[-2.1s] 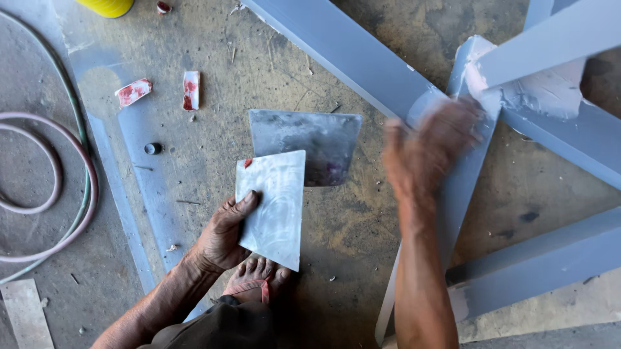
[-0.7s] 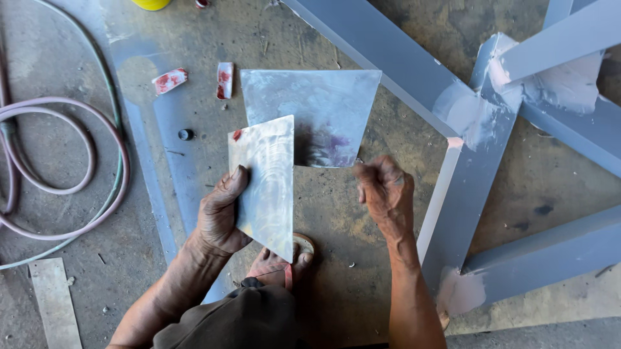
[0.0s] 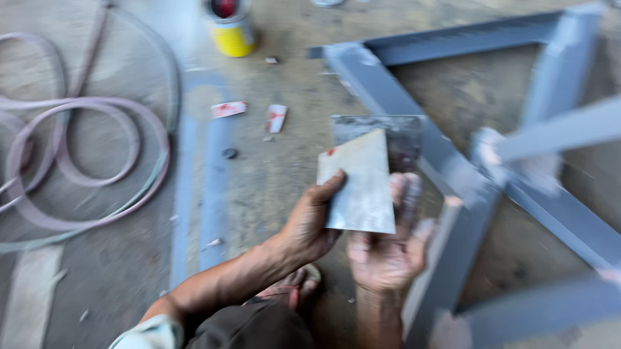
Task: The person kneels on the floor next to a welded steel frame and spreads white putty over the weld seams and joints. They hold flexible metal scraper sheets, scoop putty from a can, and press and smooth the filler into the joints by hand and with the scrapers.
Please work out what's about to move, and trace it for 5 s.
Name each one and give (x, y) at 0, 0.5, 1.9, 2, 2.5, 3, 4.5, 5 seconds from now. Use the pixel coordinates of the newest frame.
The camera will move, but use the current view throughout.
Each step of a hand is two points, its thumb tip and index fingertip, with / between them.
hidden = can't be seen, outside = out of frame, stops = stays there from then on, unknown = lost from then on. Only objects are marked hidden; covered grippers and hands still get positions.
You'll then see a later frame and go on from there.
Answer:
metal scraper sheet with red dab: (358, 182) (361, 186) (360, 196) (355, 188) (354, 187) (361, 196) (327, 172) (320, 171)
wide metal scraper sheet with purple stain: (386, 141) (402, 135) (382, 148) (377, 146) (381, 151) (392, 154) (341, 119) (322, 113)
left hand: (340, 169)/(363, 167) (337, 171)/(372, 173) (330, 186)/(348, 185) (326, 182)/(342, 181) (336, 177)/(355, 176) (339, 183)/(356, 186) (307, 170)/(312, 164) (301, 175)/(308, 180)
right hand: (432, 222)/(412, 179) (397, 259)/(395, 202) (379, 253)/(392, 202) (370, 247)/(381, 200) (353, 248)/(362, 203) (361, 238)/(389, 202) (365, 217)/(359, 210) (362, 205)/(357, 208)

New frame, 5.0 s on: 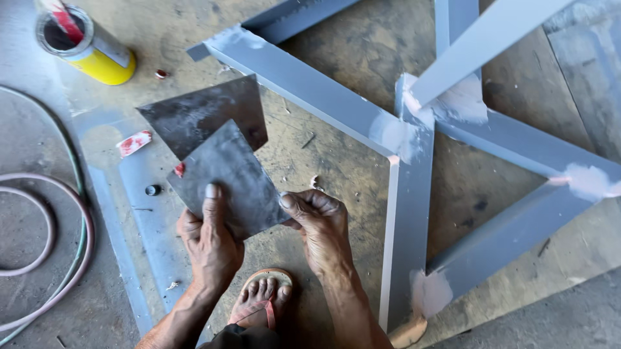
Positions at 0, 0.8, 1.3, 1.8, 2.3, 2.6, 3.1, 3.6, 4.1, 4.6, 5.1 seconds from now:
metal scraper sheet with red dab: (229, 180) (226, 175) (250, 170) (251, 173) (265, 182) (260, 184) (236, 179) (208, 164) (217, 168) (230, 177) (255, 189)
wide metal scraper sheet with purple stain: (209, 116) (210, 113) (236, 108) (242, 107) (265, 113) (257, 115) (238, 110) (201, 99) (220, 103) (237, 119) (281, 133)
left hand: (211, 191)/(225, 192) (211, 184)/(226, 193) (237, 177)/(253, 178) (232, 177)/(257, 176) (240, 180)/(262, 175) (236, 183)/(261, 180) (223, 174)/(247, 180) (185, 169)/(204, 163) (192, 171)/(209, 166) (204, 177)/(222, 171) (234, 181)/(260, 174)
right hand: (285, 201)/(284, 204) (298, 200)/(285, 189) (313, 191)/(300, 186) (341, 177)/(333, 174) (347, 172)/(349, 182) (364, 173)/(359, 192) (300, 214)/(299, 227) (320, 193)/(323, 191) (320, 184)/(327, 185) (366, 172)/(336, 186) (284, 256)/(305, 174)

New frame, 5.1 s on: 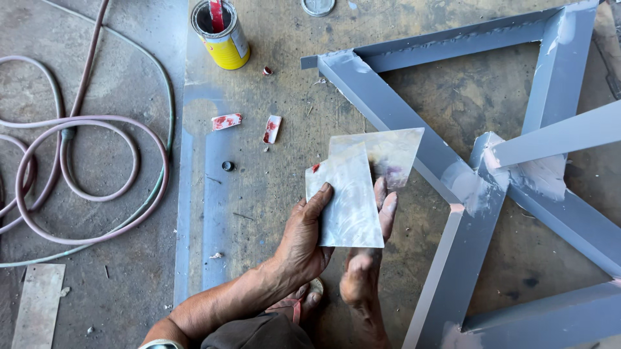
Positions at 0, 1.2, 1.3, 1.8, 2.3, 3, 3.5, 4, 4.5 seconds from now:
metal scraper sheet with red dab: (345, 199) (334, 189) (333, 189) (339, 188) (348, 201) (345, 199) (343, 197) (333, 196) (337, 193)
wide metal scraper sheet with purple stain: (380, 157) (362, 150) (363, 149) (372, 146) (381, 147) (369, 152) (362, 144) (353, 141) (352, 141)
left hand: (327, 186)/(346, 186) (315, 179)/(335, 181) (314, 181)/(332, 182) (319, 180)/(340, 181) (328, 191)/(343, 192) (326, 191)/(339, 191) (323, 188)/(335, 184) (321, 196)/(334, 203) (327, 196)/(338, 200)
right hand: (369, 266)/(396, 199) (345, 227)/(355, 218) (362, 249)/(394, 202) (375, 253)/(370, 207) (405, 240)/(377, 198) (400, 232)/(372, 201) (396, 228)/(378, 206) (367, 217)/(369, 210) (367, 214)/(373, 208)

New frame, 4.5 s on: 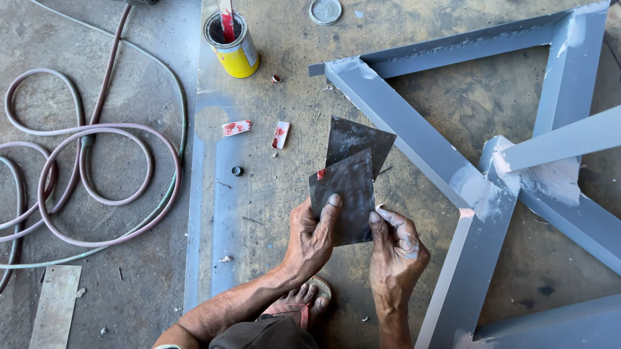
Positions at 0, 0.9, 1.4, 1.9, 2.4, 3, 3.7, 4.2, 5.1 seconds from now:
metal scraper sheet with red dab: (344, 198) (347, 203) (341, 201) (339, 213) (309, 180) (291, 168) (303, 169) (359, 218) (353, 206)
wide metal scraper sheet with purple stain: (359, 145) (360, 150) (356, 148) (367, 163) (332, 140) (294, 120) (341, 133) (399, 173) (404, 208)
left hand: (334, 201)/(345, 204) (337, 206)/(344, 203) (332, 203)/(339, 206) (338, 217)/(335, 225) (290, 184)/(298, 182) (272, 180)/(280, 177) (294, 171)/(309, 171) (341, 205)/(355, 212) (342, 204)/(354, 204)
right hand: (374, 219)/(380, 213) (370, 220)/(371, 212) (372, 224)/(361, 218) (358, 231)/(355, 243) (385, 224)/(372, 241) (364, 225)/(355, 237) (356, 249)/(351, 256) (408, 215)/(397, 200) (384, 229)/(380, 218)

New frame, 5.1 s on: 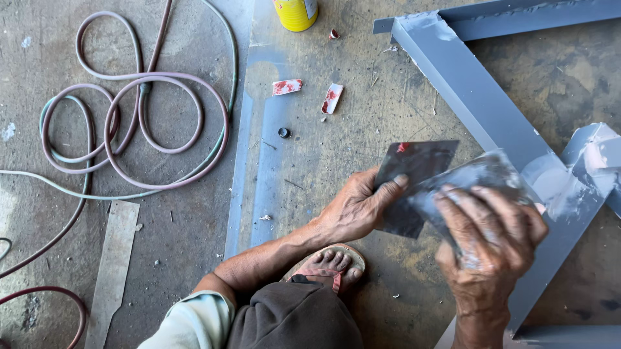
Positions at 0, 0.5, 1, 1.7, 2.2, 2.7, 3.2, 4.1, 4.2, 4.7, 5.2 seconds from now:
metal scraper sheet with red dab: (412, 184) (397, 145) (391, 156) (411, 169) (424, 203) (426, 190) (431, 169) (419, 170) (425, 181) (409, 180) (433, 220)
wide metal scraper sheet with purple stain: (474, 194) (473, 212) (443, 203) (456, 224) (555, 212) (476, 258) (444, 254) (501, 209) (497, 197) (506, 205) (456, 208)
left hand: (401, 180)/(412, 182) (381, 132)/(394, 138) (374, 141)/(390, 137) (396, 157)/(407, 154) (406, 183)/(420, 186) (410, 175)/(423, 177) (409, 156)/(422, 156) (405, 163)/(412, 175) (412, 177)/(417, 187) (399, 168)/(410, 171) (406, 228)/(410, 223)
right hand: (445, 214)/(441, 201) (470, 221)/(485, 205) (431, 236)/(412, 205) (448, 231)/(459, 207) (586, 214)/(572, 197) (485, 225)/(475, 205) (466, 221)/(449, 210) (504, 219)/(511, 201) (498, 217)/(488, 197) (529, 209)/(526, 193) (478, 170)/(478, 153)

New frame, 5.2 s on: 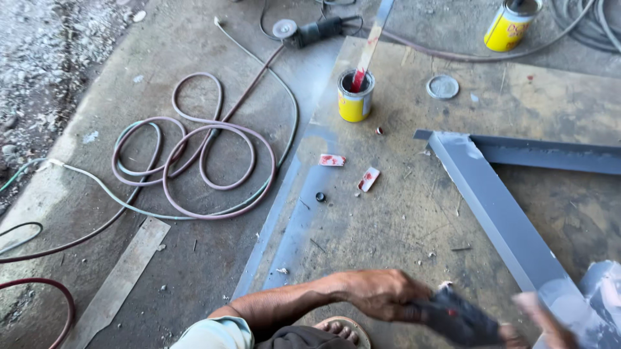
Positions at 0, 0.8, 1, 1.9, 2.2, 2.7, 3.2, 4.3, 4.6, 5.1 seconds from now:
metal scraper sheet with red dab: (451, 318) (416, 265) (416, 268) (415, 345) (409, 263) (436, 291) (425, 277) (414, 250) (427, 257) (425, 266)
wide metal scraper sheet with purple stain: (475, 312) (481, 249) (479, 252) outside (469, 233) (485, 252) (496, 256) (509, 316) (509, 321) (518, 301)
left hand: (425, 320)/(428, 316) (410, 256)/(408, 270) (409, 262)/(407, 271) (405, 337)/(389, 334) (390, 247)/(401, 254) (424, 270)/(432, 274) (415, 259)/(424, 266) (401, 244)/(407, 240) (416, 252)/(422, 256) (413, 255)/(421, 256)
right hand: (496, 283)/(496, 267) (551, 345)/(545, 342) (505, 327)/(519, 311) outside outside (468, 296)/(449, 309) (525, 330)/(476, 326) (514, 327)/(511, 307) (502, 320)/(512, 309) (496, 323)/(487, 306)

